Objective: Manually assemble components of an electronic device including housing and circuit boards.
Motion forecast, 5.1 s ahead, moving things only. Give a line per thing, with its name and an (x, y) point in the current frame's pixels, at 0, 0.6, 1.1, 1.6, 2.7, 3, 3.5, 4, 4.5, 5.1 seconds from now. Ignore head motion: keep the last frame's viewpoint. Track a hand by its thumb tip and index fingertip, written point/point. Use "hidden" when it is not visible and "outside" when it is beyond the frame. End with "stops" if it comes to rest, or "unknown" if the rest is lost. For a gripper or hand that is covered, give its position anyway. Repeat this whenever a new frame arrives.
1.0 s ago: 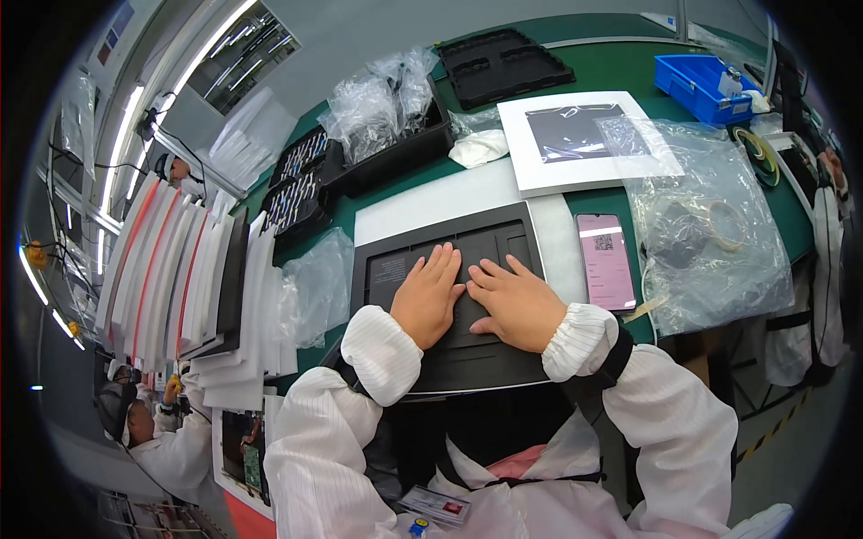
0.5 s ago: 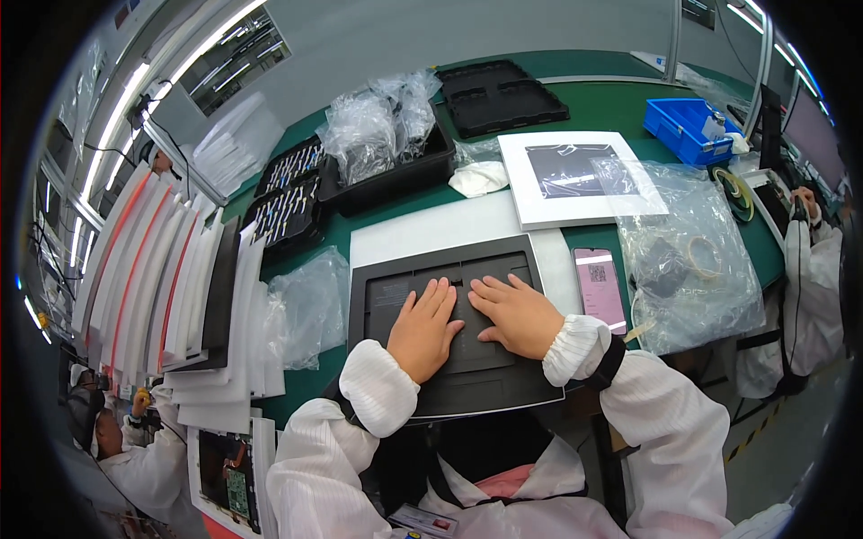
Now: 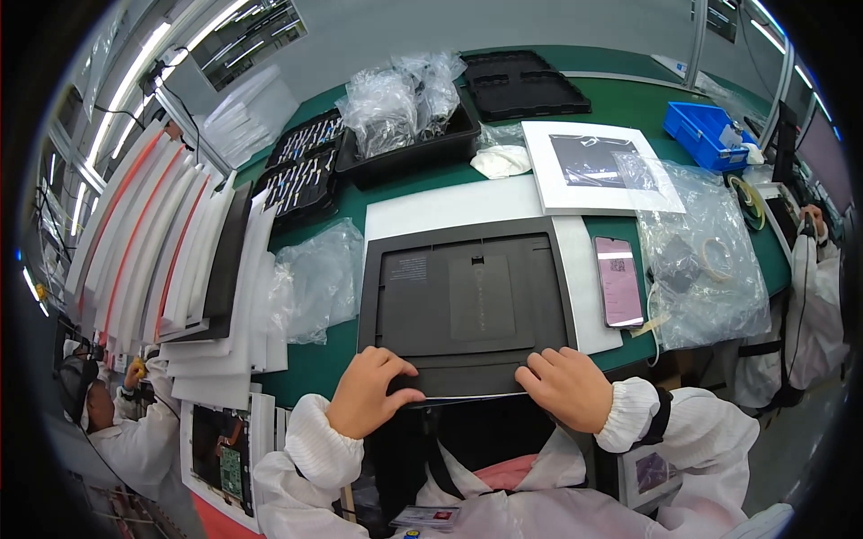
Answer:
white display housing with greenish screen: (467, 399) (431, 213) (428, 237) (457, 292) (459, 311) (459, 311) (452, 306) (463, 313) (458, 308) (451, 303)
left hand: (420, 396)/(409, 375) (347, 261)/(323, 218) (282, 222)/(298, 217) (354, 277)/(367, 282) (368, 296)/(367, 290) (370, 294)/(372, 290) (366, 297)/(371, 284) (365, 297)/(370, 283) (359, 288)/(352, 296) (338, 275)/(328, 274)
right hand: (543, 392)/(536, 376) (547, 193)/(533, 165) (539, 85)/(537, 79) (509, 198)/(512, 194) (520, 251)/(518, 241) (518, 249)/(521, 246) (519, 376)/(501, 368) (529, 292)/(504, 233) (548, 265)/(560, 249) (543, 264)/(549, 261)

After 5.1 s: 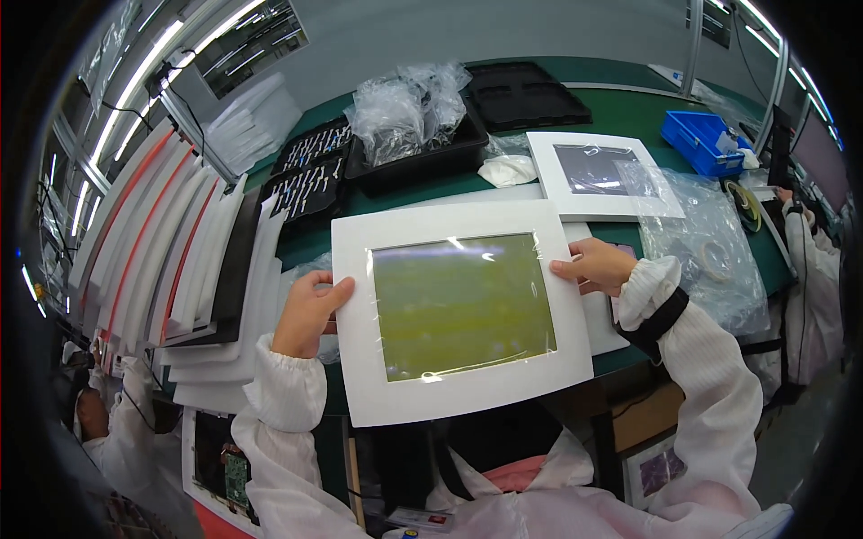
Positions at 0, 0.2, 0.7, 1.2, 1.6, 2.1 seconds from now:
black plastic back cover: hidden hidden (466, 294) (469, 299) (467, 283) (273, 260)
white display housing with greenish screen: (462, 307) (447, 282) (472, 328) (488, 350) (503, 368) (503, 368)
left hand: (352, 280)/(340, 280) (314, 268)/(306, 256) (363, 347)/(365, 336) (431, 386)/(430, 371) (415, 382)/(409, 371) (321, 366)/(291, 356)
right hand: (550, 269)/(554, 267) (570, 235)/(563, 219) (574, 290)/(574, 285) (572, 303)/(567, 304) (582, 250)/(573, 253) (599, 323)/(593, 300)

